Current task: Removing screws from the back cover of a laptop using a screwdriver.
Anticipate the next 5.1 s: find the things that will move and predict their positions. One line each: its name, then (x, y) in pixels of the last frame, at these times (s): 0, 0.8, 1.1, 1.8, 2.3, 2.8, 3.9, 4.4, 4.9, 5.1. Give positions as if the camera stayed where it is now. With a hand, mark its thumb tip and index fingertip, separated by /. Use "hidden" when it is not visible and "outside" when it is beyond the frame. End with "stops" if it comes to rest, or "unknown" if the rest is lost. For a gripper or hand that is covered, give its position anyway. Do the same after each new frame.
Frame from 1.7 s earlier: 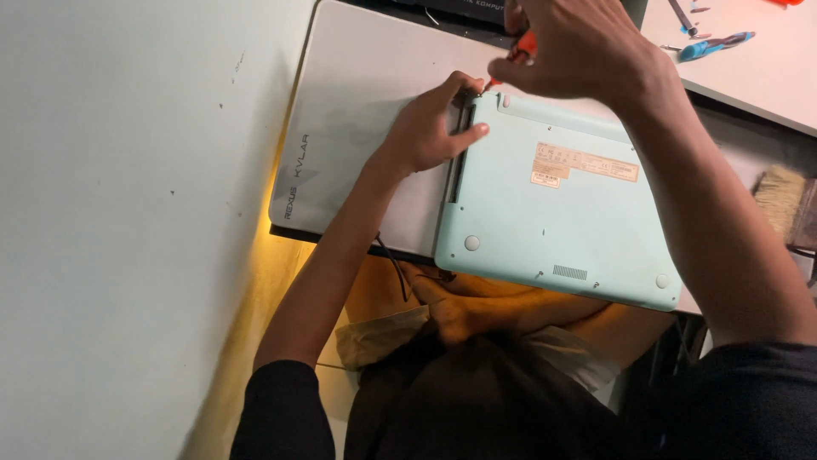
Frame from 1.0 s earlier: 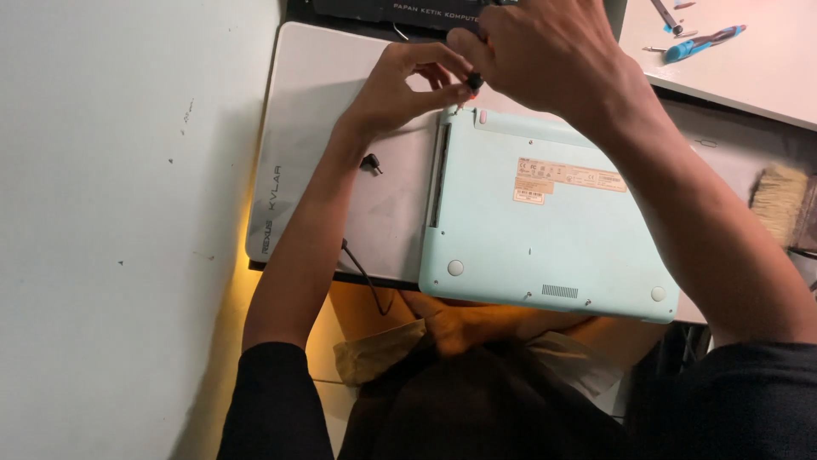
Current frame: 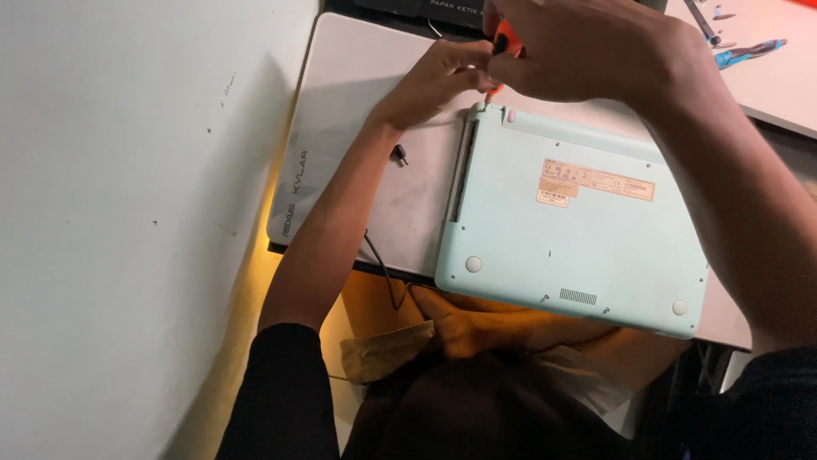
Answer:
orange and black screwdriver: (503, 51) (502, 55) (505, 53) (506, 53) (515, 50) (509, 54) (504, 49) (516, 66) (500, 88) (512, 75)
left hand: (500, 83)/(501, 86) (497, 70)/(506, 75) (491, 85)/(505, 81) (496, 83)/(501, 92) (511, 91)/(517, 70) (502, 88)/(514, 81) (496, 92)/(505, 72) (487, 64)/(500, 92) (477, 64)/(495, 87) (470, 68)/(490, 90)
right hand: (484, 53)/(518, 32) (479, 45)/(526, 34) (479, 44)/(521, 37) (487, 43)/(528, 28) (470, 48)/(533, 51) (487, 49)/(522, 38) (471, 39)/(554, 46) (498, 65)/(545, 56) (488, 46)/(542, 57) (508, 95)/(518, 68)

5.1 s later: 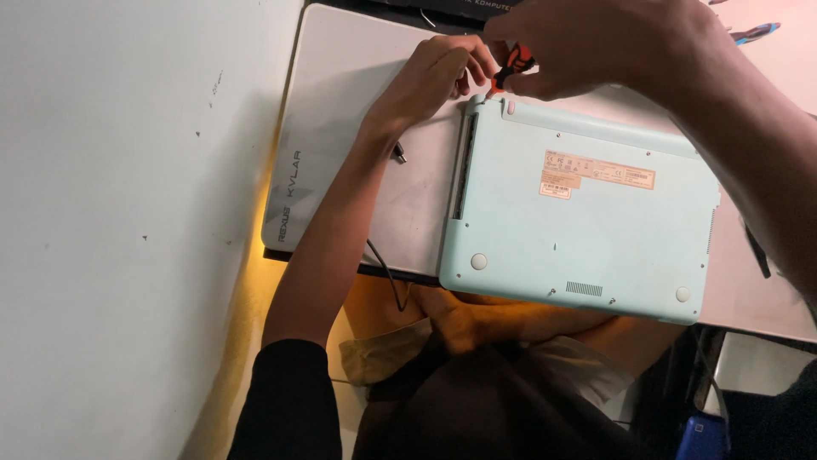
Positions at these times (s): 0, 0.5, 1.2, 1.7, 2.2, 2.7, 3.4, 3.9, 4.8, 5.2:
orange and black screwdriver: (512, 66) (504, 70) (500, 76) (498, 83) (519, 85) (541, 88) (626, 155) (620, 151) (589, 146) (610, 101)
left hand: (468, 61)/(490, 83) (470, 68)/(489, 95) (469, 72)/(489, 97) (475, 71)/(493, 93) (470, 70)/(488, 94) (492, 111)/(502, 116) (528, 170)/(549, 152) (524, 167)/(551, 147) (522, 168)/(531, 121) (580, 141)/(580, 126)
right hand: (508, 88)/(517, 59) (503, 83)/(515, 72) (499, 91)/(533, 90) (514, 92)/(538, 92) (515, 83)/(540, 95) (548, 99)/(555, 58) (615, 159)/(618, 144) (610, 155)/(613, 139) (580, 96)/(613, 131) (586, 90)/(609, 88)

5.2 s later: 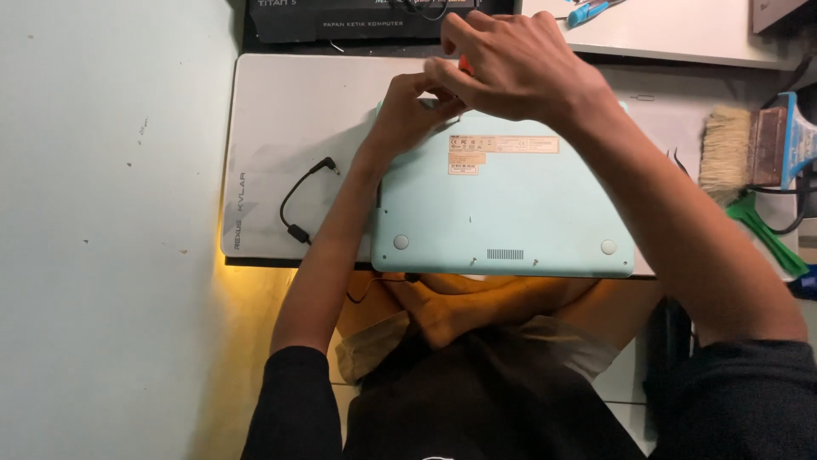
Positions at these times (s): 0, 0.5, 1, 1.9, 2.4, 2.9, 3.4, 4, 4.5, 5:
orange and black screwdriver: (465, 69) (471, 77) (456, 102) (463, 73) (463, 100) (458, 78) (462, 99) (459, 83) (455, 86) (455, 96)
left hand: (465, 111)/(462, 98) (460, 105)/(462, 95) (464, 112)/(454, 92) (464, 109)/(458, 91) (426, 100)/(452, 86) (423, 94)/(448, 82) (423, 96)/(450, 89) stops
right hand: (435, 65)/(466, 59) (449, 73)/(474, 57) (437, 57)/(489, 74) (453, 75)/(472, 63) (460, 66)/(497, 74) (437, 71)/(466, 58) (474, 55)/(499, 72) (448, 96)/(472, 65) (457, 95)/(475, 76) (458, 83)/(486, 77)

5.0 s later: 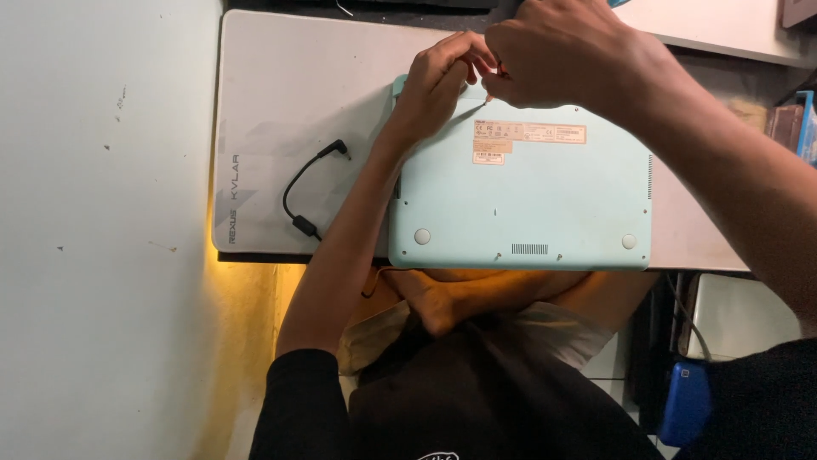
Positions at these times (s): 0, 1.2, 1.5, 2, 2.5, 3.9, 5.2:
right hand: (499, 62)/(532, 59) (499, 38)/(550, 60) (508, 40)/(554, 62) (508, 45)/(543, 62) (496, 67)/(539, 62) (517, 71)/(531, 70) (495, 77)/(520, 80)

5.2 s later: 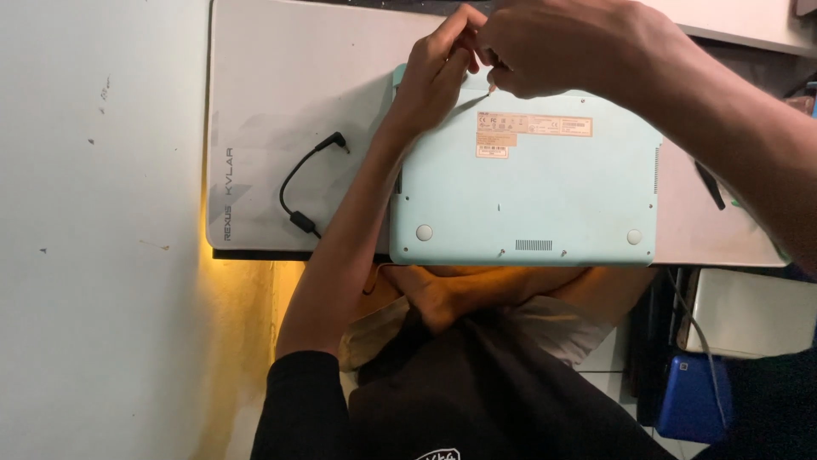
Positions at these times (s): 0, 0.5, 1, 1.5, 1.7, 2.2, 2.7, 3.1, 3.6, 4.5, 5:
orange and black screwdriver: (494, 66) (501, 77) (674, 83) (649, 95) (648, 93) (608, 88) (615, 47) (624, 51) (611, 76) (616, 59) (620, 58)
left hand: (464, 55)/(494, 43) (465, 64)/(498, 52) (508, 122)/(524, 104) (555, 123)/(574, 96) (558, 123)/(581, 97) (557, 122)/(577, 98) (605, 88)/(601, 68) (611, 92)/(611, 71) (611, 84)/(614, 60) (607, 91)/(619, 54) (604, 88)/(605, 77)
right hand: (504, 65)/(530, 69) (500, 72)/(521, 60) (656, 98)/(665, 73) (635, 100)/(642, 84) (633, 99)/(641, 82) (624, 88)/(610, 82) (589, 29)/(630, 53) (590, 44)/(642, 59) (613, 41)/(639, 48) (594, 35)/(657, 81) (600, 61)/(649, 61)

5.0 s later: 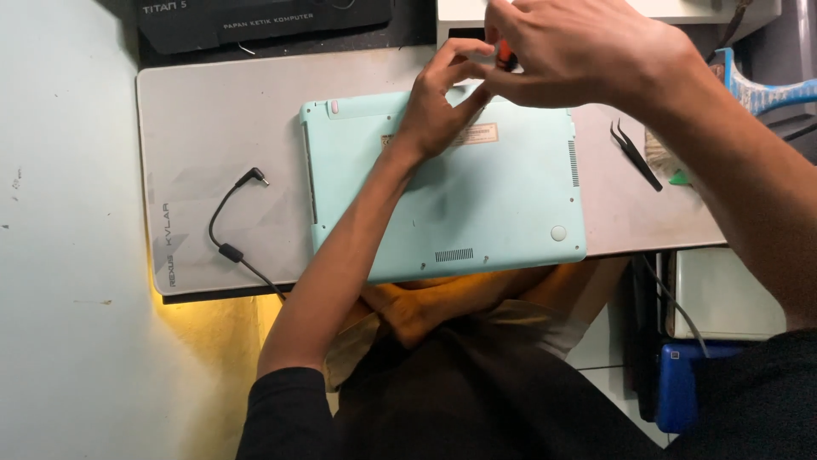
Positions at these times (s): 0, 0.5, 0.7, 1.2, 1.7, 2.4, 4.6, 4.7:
orange and black screwdriver: (504, 57) (497, 85) (501, 66) (495, 84) (497, 69) hidden hidden (568, 114)
left hand: (500, 87)/(500, 77) (457, 78)/(486, 47) (462, 81)/(488, 55) (458, 80)/(485, 58) (458, 79)/(485, 55) (461, 67)/(482, 59) (445, 129)/(445, 111) (442, 231)/(441, 177)
right hand: (485, 65)/(534, 55) (498, 60)/(543, 64) (482, 72)/(520, 51) (489, 48)/(539, 74) (494, 79)/(516, 58) (495, 84)/(504, 72) unknown

